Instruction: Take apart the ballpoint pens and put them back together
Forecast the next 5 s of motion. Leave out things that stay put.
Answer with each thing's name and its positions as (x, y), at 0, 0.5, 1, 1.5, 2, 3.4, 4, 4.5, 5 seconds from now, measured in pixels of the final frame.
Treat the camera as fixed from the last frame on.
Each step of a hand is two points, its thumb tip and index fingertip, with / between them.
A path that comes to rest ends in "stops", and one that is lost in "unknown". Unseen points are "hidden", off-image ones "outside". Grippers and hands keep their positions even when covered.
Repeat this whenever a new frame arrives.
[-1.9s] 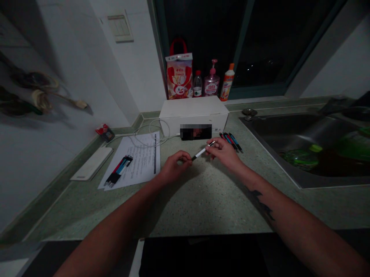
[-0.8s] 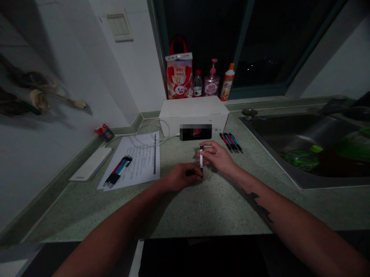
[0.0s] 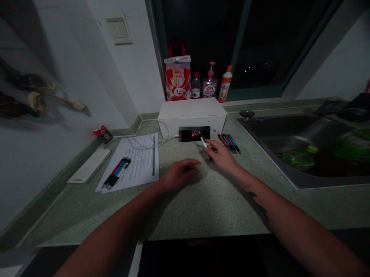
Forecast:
white ballpoint pen with black grip: (205, 143) (236, 140) (234, 137) (235, 140) (236, 143) stops
white ballpoint pen (barrel): (121, 173) (121, 173) (121, 173) (124, 167) (148, 165) (196, 159) (198, 159) (199, 156) (213, 141)
left hand: (196, 172)/(199, 165) (188, 163)/(191, 158) (153, 152)/(154, 150) (117, 177)/(117, 175) (141, 171)/(141, 170) (189, 161)/(191, 160) (190, 161)/(194, 162) (187, 160)/(191, 160) (192, 165)/(195, 163)
right hand: (205, 149)/(202, 141) (237, 141)/(236, 139) (233, 139)/(234, 135) (223, 142)/(221, 138) (197, 157)/(191, 150) (197, 160)/(194, 161) (198, 160)/(195, 160) (200, 157)/(197, 156) (210, 142)/(209, 142)

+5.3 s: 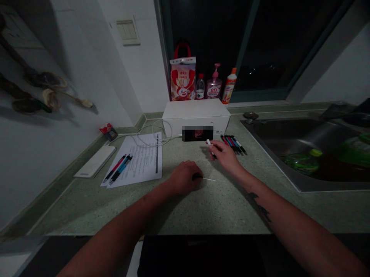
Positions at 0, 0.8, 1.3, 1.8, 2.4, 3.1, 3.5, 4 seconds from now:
white ballpoint pen (barrel): (209, 145) (198, 157) (199, 154) (200, 158) stops
black pen grip section: (197, 176) (197, 177) (197, 177) (197, 177) (197, 177) (192, 164) (185, 161) (185, 160)
thin white ink refill: (208, 179) (208, 180) (208, 180) (208, 180) (208, 180) (199, 164) (198, 161) (199, 164)
left hand: (199, 180)/(202, 179) (195, 160)/(197, 158) (189, 157)/(191, 156) (192, 165)/(195, 164) (192, 164)/(193, 161) (193, 167)/(195, 165) (189, 161)/(190, 159) (186, 160)/(188, 160)
right hand: (209, 145)/(206, 143) (203, 157)/(197, 157) (204, 156)/(202, 155) (206, 160)/(203, 159) (206, 161)/(201, 159) (201, 164)/(198, 165) (204, 160)/(203, 161) (207, 164)/(205, 166)

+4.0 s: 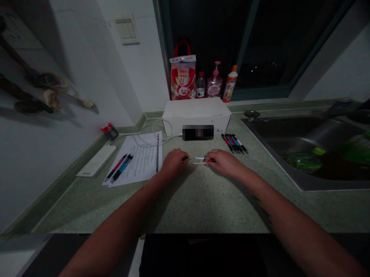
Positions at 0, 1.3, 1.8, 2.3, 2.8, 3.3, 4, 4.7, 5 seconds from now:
black pen grip section: (185, 159) (199, 157) (198, 156) (199, 158) (198, 157) (200, 165) (199, 173) (199, 173) (199, 169)
left hand: (187, 159)/(188, 160) (195, 159)/(195, 159) (192, 157)/(193, 159) (194, 160)/(195, 160) (194, 160)/(195, 160) (187, 155)/(188, 154) (182, 160)/(186, 162) (183, 161)/(186, 163) (190, 160)/(191, 159)
right hand: (208, 163)/(206, 165) (201, 156)/(201, 160) (201, 158)/(201, 156) (200, 159)/(199, 163) (200, 158)/(197, 159) (201, 168)/(199, 166) (204, 160)/(203, 161) (202, 172)/(200, 171) (201, 170)/(200, 169)

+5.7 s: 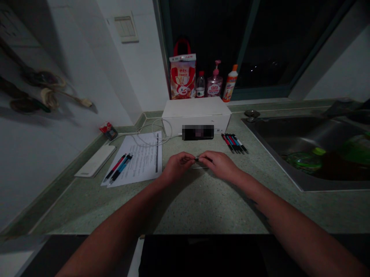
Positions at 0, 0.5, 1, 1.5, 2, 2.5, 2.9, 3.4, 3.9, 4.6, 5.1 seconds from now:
black pen grip section: (199, 160) (199, 158) (199, 158) (198, 159) (204, 176) stops
thin white ink refill: (200, 168) (200, 168) (200, 168) (200, 168) (201, 169) (199, 168) (198, 162) (198, 161) (198, 163) (190, 155) (191, 157)
left hand: (194, 162)/(194, 160) (193, 160)/(193, 158) (193, 159)/(193, 158) (194, 160)/(193, 160) (198, 179)/(201, 179) (188, 162)/(191, 164) (188, 159)/(190, 160) (191, 162)/(193, 162) (191, 164)/(194, 165) (182, 155)/(184, 157) (184, 157)/(186, 158)
right hand: (200, 160)/(198, 162) (199, 162)/(198, 157) (200, 160)/(199, 157) (200, 159)/(200, 162) (206, 167)/(206, 169) (206, 167)/(206, 169) (207, 162)/(207, 164) (207, 163)/(206, 164) (202, 160)/(201, 160) (209, 156)/(209, 156) (207, 156)/(207, 157)

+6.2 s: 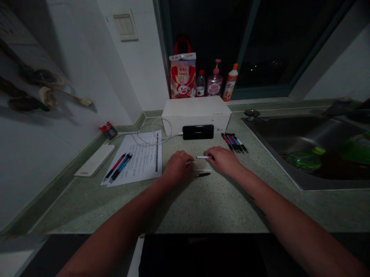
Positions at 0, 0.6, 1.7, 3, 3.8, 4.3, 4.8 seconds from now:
white ballpoint pen (barrel): (202, 157) (201, 159) (208, 149) (212, 143) (205, 150) (205, 150) (201, 157)
black pen grip section: (204, 175) (204, 175) (204, 175) (204, 175) (188, 155) (188, 156) (190, 158)
thin white ink refill: (202, 170) (202, 170) (201, 165) hidden (198, 152) (197, 153) hidden
left hand: (191, 164)/(193, 163) (191, 160)/(192, 161) (190, 166)/(191, 167) (203, 171)/(203, 161) (189, 157)/(193, 153) (189, 157)/(193, 154) (191, 161)/(196, 159)
right hand: (209, 158)/(207, 158) (206, 160)/(204, 160) (210, 152)/(208, 151) (210, 148)/(209, 145) (211, 151)/(206, 150) (211, 151)/(206, 150) (203, 159)/(198, 158)

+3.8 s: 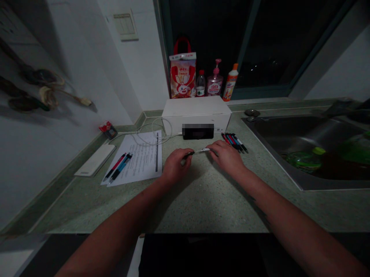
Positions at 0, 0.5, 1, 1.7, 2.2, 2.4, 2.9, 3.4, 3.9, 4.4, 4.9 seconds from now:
white ballpoint pen (barrel): (205, 150) (205, 150) (201, 157) (200, 158) (199, 159) (201, 160) (200, 157) stops
left hand: (190, 157)/(193, 153) (189, 157)/(193, 154) (191, 161)/(196, 159) (191, 161)/(195, 159) (193, 162)/(195, 160) (193, 161)/(195, 160) (192, 156)/(193, 157) (189, 154)/(189, 154) stops
right hand: (211, 151)/(206, 150) (211, 151)/(206, 150) (203, 159)/(198, 158) (203, 156)/(199, 160) (199, 160)/(198, 163) (199, 162)/(198, 160) (202, 156)/(200, 160) stops

